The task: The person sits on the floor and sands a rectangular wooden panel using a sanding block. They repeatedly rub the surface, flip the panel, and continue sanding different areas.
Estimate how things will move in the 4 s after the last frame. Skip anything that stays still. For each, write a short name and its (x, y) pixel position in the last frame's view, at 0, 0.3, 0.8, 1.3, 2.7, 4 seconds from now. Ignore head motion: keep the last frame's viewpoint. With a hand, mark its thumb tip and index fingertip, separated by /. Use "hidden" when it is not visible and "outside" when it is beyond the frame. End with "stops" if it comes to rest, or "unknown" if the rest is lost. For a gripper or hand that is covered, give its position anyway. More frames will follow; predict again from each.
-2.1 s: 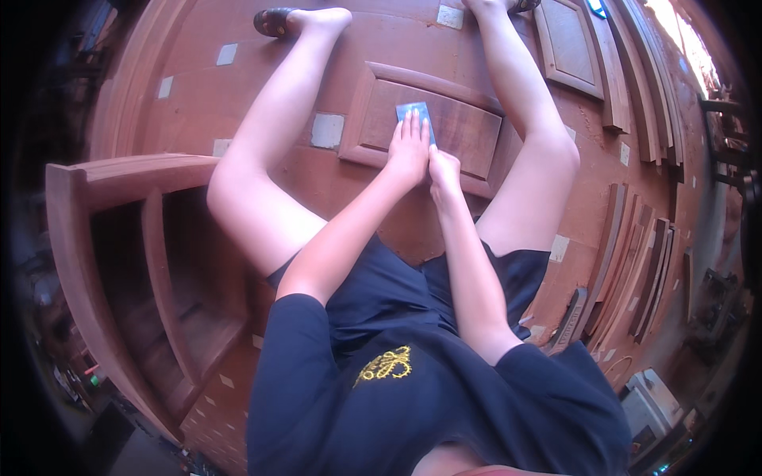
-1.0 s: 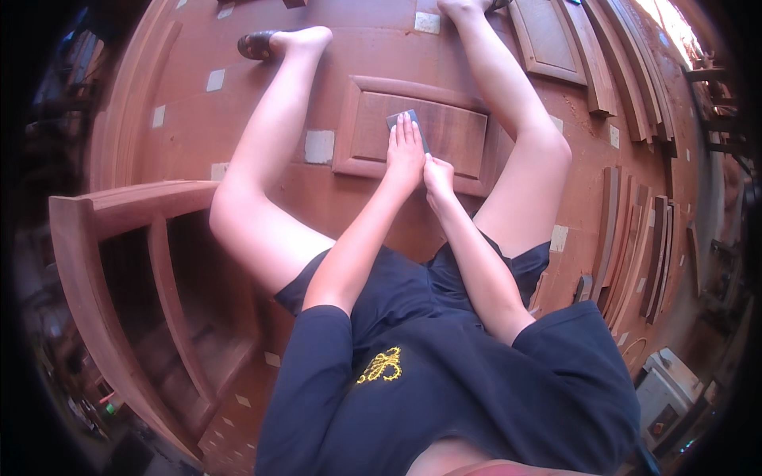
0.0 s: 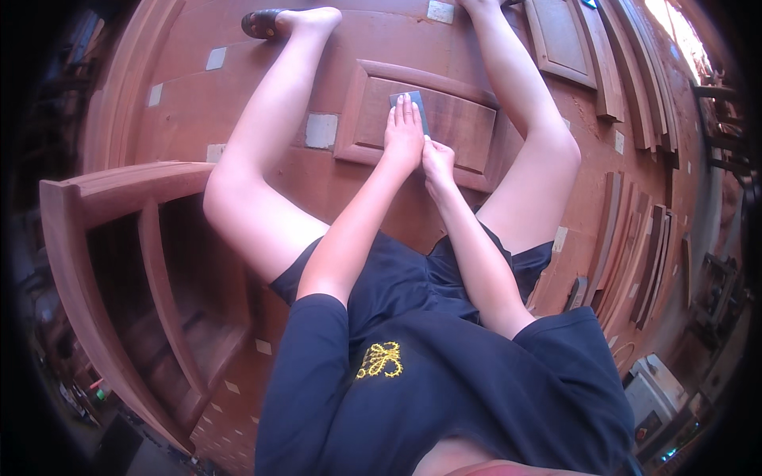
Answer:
thin blue-gray rectangular sanding scraper: (411, 114) (411, 116) (413, 130) (412, 135) (422, 159) (447, 134)
left hand: (418, 140)/(411, 107) (417, 139)/(409, 107) (418, 151)/(411, 117) (418, 154)/(406, 121) (425, 180)/(417, 140) (441, 156)/(444, 127)
right hand: (425, 140)/(413, 151) (425, 142)/(414, 152) (425, 143)/(414, 157) (425, 149)/(414, 162) (432, 172)/(420, 183) (445, 162)/(436, 159)

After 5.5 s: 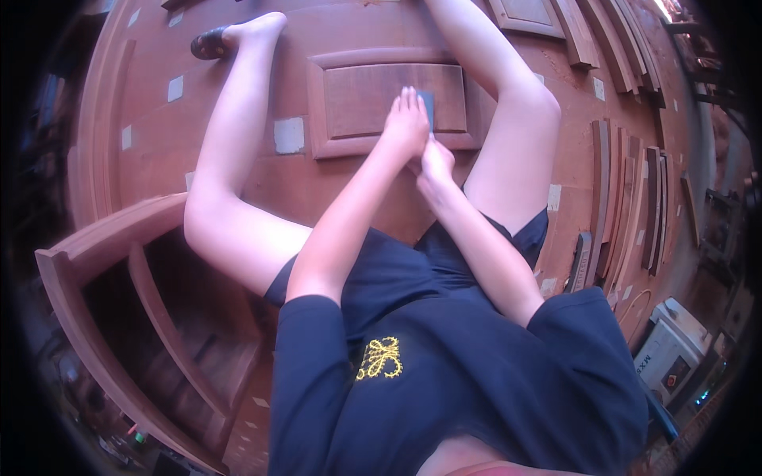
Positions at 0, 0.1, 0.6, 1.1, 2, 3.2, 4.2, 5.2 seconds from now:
thin blue-gray rectangular sanding scraper: (424, 114) (430, 125) (417, 123) (413, 106) (399, 83) (388, 111) (394, 102) (405, 115)
left hand: (424, 130)/(417, 95) (427, 150)/(424, 114) (419, 137)/(409, 105) (415, 127)/(405, 89) (402, 107)/(393, 72) (391, 139)/(380, 99) (397, 132)/(388, 96) (389, 130)/(403, 112)
right hand: (430, 131)/(415, 133) (433, 150)/(419, 149) (426, 137)/(413, 139) (425, 127)/(412, 132) (410, 113)/(398, 118) (400, 147)/(387, 154) (405, 136)/(392, 139) (426, 109)/(409, 115)

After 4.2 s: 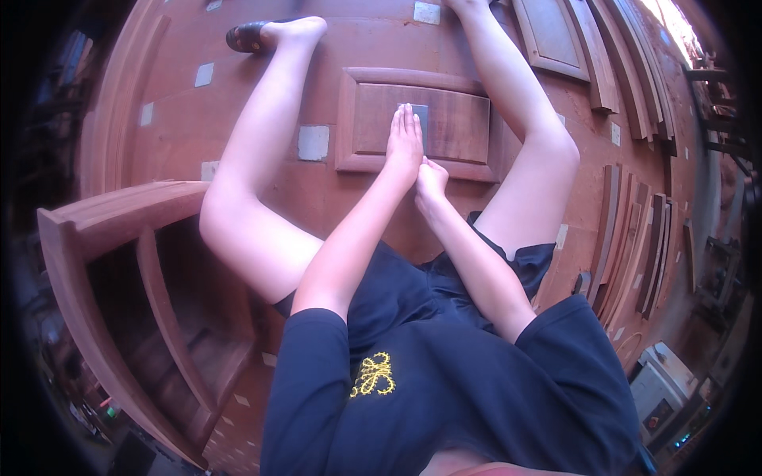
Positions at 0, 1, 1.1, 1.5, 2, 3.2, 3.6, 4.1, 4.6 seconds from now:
thin blue-gray rectangular sanding scraper: (418, 127) (429, 142) (429, 137) (422, 135) (412, 123) (427, 140) (410, 148) (402, 155) (402, 160)
left hand: (417, 157)/(413, 121) (412, 155)/(427, 139) (419, 146)/(427, 136) (395, 103)/(405, 103) (369, 96)/(386, 96) (436, 165)/(451, 147) (428, 176)/(430, 136) (413, 172)/(407, 141) (411, 167)/(407, 139)
right hand: (424, 162)/(411, 163) (450, 139)/(433, 143) (456, 133)/(437, 137) (457, 136)/(443, 144) (462, 134)/(443, 139) (465, 147)/(446, 147) (430, 163)/(417, 168) (420, 172)/(401, 171) (405, 181)/(401, 181)

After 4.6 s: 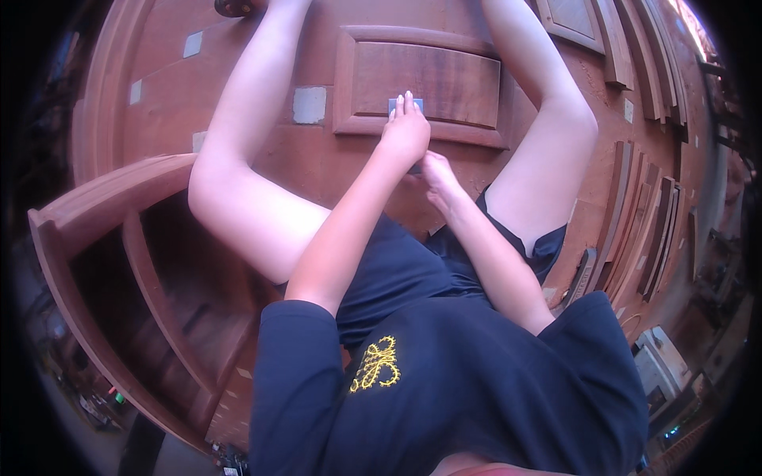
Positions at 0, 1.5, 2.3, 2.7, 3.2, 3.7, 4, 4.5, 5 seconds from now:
thin blue-gray rectangular sanding scraper: (406, 121) (393, 99) (386, 105) (391, 111) (386, 86) (385, 94) (382, 81) (387, 94) (383, 74)
left hand: (416, 129)/(411, 100) (408, 115)/(392, 85) (422, 115)/(387, 85) (424, 114)/(386, 91) (422, 100)/(383, 74) (419, 104)/(380, 76) (422, 96)/(381, 72) (429, 98)/(385, 73) (421, 74)/(381, 59)
right hand: (410, 144)/(405, 144) (403, 129)/(396, 138) (400, 122)/(392, 122) (407, 118)/(390, 119) (401, 111)/(388, 120) (395, 122)/(383, 139) (394, 110)/(382, 123) (399, 115)/(389, 126) (390, 106)/(389, 121)

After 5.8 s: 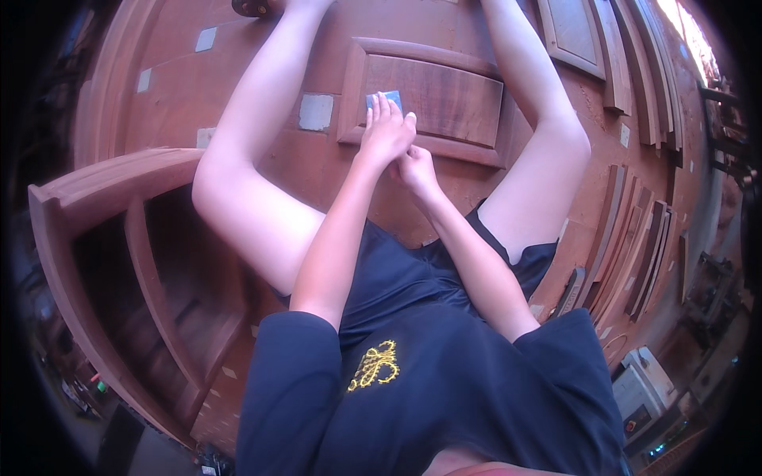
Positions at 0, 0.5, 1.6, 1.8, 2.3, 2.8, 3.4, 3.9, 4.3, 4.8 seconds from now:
thin blue-gray rectangular sanding scraper: (387, 111) (380, 73) (384, 97) (396, 121) (399, 119) (408, 98) (408, 108) (369, 141) (407, 136) (415, 115)
left hand: (407, 106)/(381, 93) (414, 70)/(380, 60) (418, 98)/(387, 78) (430, 116)/(402, 98) (416, 134)/(393, 113) (441, 126)/(411, 106) (447, 134)/(416, 106) unknown
right hand: (391, 134)/(387, 154) (390, 108)/(388, 125) (397, 126)/(388, 131) (404, 143)/(392, 146) (404, 140)/(392, 145) (419, 128)/(403, 122) (411, 137)/(402, 126) (385, 159)/(378, 159) (395, 157)/(387, 160) (415, 144)/(403, 147)

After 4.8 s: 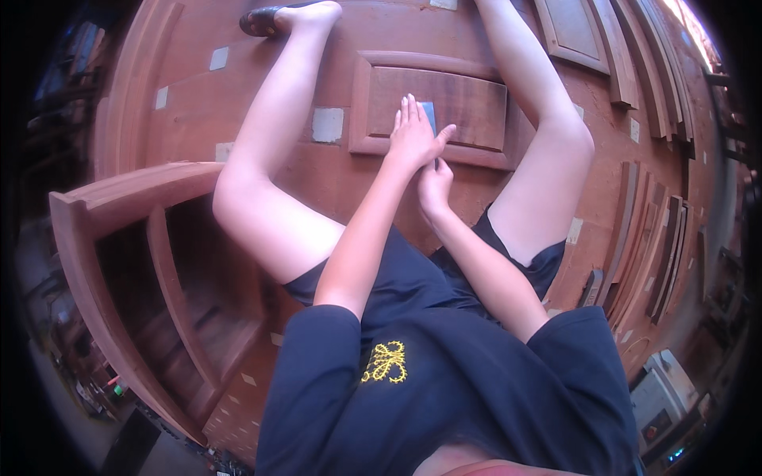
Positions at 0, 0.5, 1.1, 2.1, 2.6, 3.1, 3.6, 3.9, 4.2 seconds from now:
thin blue-gray rectangular sanding scraper: (425, 124) (421, 127) (415, 118) (409, 125) (403, 103) (404, 113) (398, 89) (401, 103) (401, 109)
left hand: (452, 130)/(413, 102) (457, 137)/(417, 113) (460, 139)/(414, 108) (442, 128)/(408, 109) (442, 112)/(402, 95) (441, 106)/(401, 95) (438, 89)/(396, 78) (440, 100)/(399, 87) (444, 106)/(401, 92)
right hand: (425, 152)/(415, 156) (420, 155)/(412, 154) (416, 141)/(404, 137) (418, 142)/(406, 150) (415, 131)/(404, 138) (413, 131)/(402, 139) (406, 120)/(399, 133) (404, 130)/(397, 143) (408, 132)/(400, 145)

